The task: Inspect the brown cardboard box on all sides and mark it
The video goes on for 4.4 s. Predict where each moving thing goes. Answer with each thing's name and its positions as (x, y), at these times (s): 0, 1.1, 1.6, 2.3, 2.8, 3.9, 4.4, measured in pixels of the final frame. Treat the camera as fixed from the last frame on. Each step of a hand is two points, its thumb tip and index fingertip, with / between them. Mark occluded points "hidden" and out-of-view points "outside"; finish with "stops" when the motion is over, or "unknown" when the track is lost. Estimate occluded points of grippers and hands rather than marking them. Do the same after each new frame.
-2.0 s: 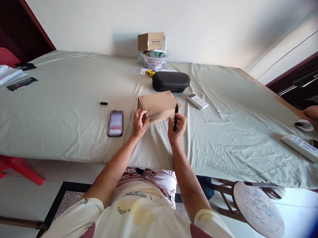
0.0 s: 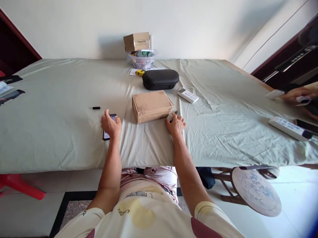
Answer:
smartphone with lit screen: (109, 127) (131, 120) (144, 124) (143, 125) (143, 125) (140, 119) (139, 120)
left hand: (115, 118)/(108, 110) (141, 126)/(124, 115) (152, 130)/(138, 119) (134, 124)/(135, 120) (135, 122)/(136, 119) (132, 118)/(132, 114) (131, 118)/(131, 115)
right hand: (166, 118)/(171, 114) (145, 139)/(140, 133) (149, 148)/(149, 148) (147, 146)/(148, 146) (147, 144)/(147, 145) (144, 136)/(144, 134) (144, 137)/(143, 134)

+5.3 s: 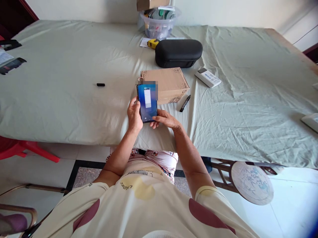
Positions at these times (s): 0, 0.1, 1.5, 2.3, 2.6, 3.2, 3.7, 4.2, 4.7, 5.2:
brown cardboard box with scribbled corners: (165, 84) (165, 84) (165, 84) (165, 84) (165, 84) (162, 86) (158, 88) (159, 81) (167, 75) (161, 75)
smartphone with lit screen: (148, 102) (148, 102) (142, 102) (115, 99) stops
left hand: (139, 100)/(139, 96) (139, 99)/(140, 96) (134, 99)/(134, 95) (107, 86)/(108, 96) (107, 84)/(104, 88) (150, 94)/(148, 86) (143, 93)/(142, 89) (136, 91)/(136, 88) (143, 95)/(144, 95) (149, 97)/(146, 95)
right hand: (150, 118)/(151, 118) (150, 118)/(151, 118) (150, 124)/(146, 117) (161, 104)/(159, 106) (189, 95)/(189, 91) (180, 96)/(182, 93) (179, 96)/(177, 98) (181, 96)/(180, 90) (168, 98)/(171, 90) (165, 103)/(168, 93)

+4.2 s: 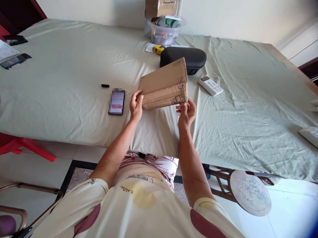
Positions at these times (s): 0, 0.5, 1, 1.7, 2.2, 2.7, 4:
brown cardboard box with scribbled corners: (164, 86) (173, 81) (166, 81) (159, 81) (163, 81) (165, 80) (170, 83)
left hand: (141, 95)/(141, 91) (148, 99)/(148, 98) (153, 102)/(149, 99) (158, 105)/(141, 91) unknown
right hand: (184, 102)/(184, 96) (172, 104)/(175, 96) (168, 107)/(171, 98) (163, 110)/(164, 102) (160, 111)/(159, 103) (161, 110)/(164, 105) (187, 105)/(191, 92)

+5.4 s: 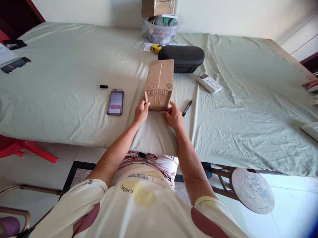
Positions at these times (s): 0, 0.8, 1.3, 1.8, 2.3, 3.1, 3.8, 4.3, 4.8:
brown cardboard box with scribbled corners: (160, 84) (164, 84) (161, 83) (162, 83) (162, 85) (168, 87) (171, 87) (169, 90) (172, 95)
left hand: (149, 101)/(149, 101) (155, 107)/(148, 91) (157, 105)/(146, 91) (159, 107)/(143, 91) (161, 109)/(139, 92) (154, 104)/(142, 89) (149, 105)/(144, 87) (148, 105)/(142, 86) (148, 111)/(146, 89)
right hand: (164, 111)/(167, 101) (161, 109)/(168, 100) (166, 107)/(170, 104) (160, 109)/(162, 108) (156, 112)/(158, 111) (169, 105)/(173, 104) (190, 100)/(191, 102) (188, 99)/(186, 109) (205, 103)/(194, 103)

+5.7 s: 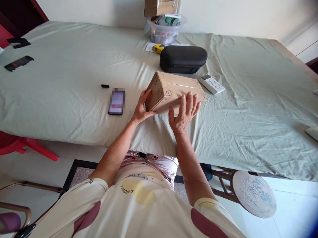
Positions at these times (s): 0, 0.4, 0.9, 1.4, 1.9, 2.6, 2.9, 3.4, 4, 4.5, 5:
brown cardboard box with scribbled corners: (174, 92) (176, 92) (176, 94) (168, 93) (170, 87) (169, 85) (168, 86) (164, 85) (162, 84) (165, 86) (164, 86)
left hand: (156, 114)/(150, 90) (159, 115)/(152, 91) (156, 114)/(151, 90) (149, 102)/(141, 87) (161, 112)/(162, 98) (160, 109)/(163, 97) (160, 110)/(161, 97) (158, 107)/(156, 97) (147, 98)/(143, 95) (149, 99)/(143, 99) (149, 99)/(144, 99)
right hand: (169, 107)/(177, 94) (161, 109)/(168, 97) (186, 102)/(192, 92) (189, 105)/(188, 101) (162, 112)/(162, 100) (167, 109)/(169, 96) (173, 108)/(180, 93) (173, 107)/(183, 93) (178, 103)/(176, 100) (176, 103)/(177, 98) (170, 106)/(173, 102)

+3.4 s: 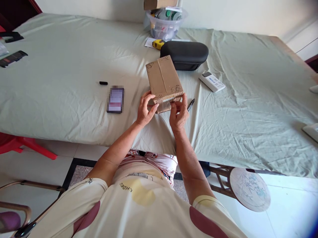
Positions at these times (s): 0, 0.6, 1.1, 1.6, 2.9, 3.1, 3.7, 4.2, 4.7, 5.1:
brown cardboard box with scribbled corners: (164, 83) (162, 81) (165, 83) (164, 84) (163, 82) (164, 83) (165, 90) (163, 85) (165, 90) (169, 89)
left hand: (158, 105)/(155, 95) (147, 96)/(142, 92) (148, 97)/(142, 97) (148, 97)/(143, 96) (157, 103)/(158, 96) (155, 103)/(156, 97) (147, 98)/(150, 96) (141, 96)/(143, 93) (143, 97)/(136, 84) (159, 107)/(144, 84)
right hand: (173, 105)/(183, 91) (178, 101)/(175, 98) (175, 101)/(177, 96) (170, 104)/(173, 100) (156, 111)/(157, 98) (158, 109)/(159, 97) (178, 102)/(194, 90) (177, 102)/(184, 93) (185, 100)/(182, 101) (175, 103)/(192, 96)

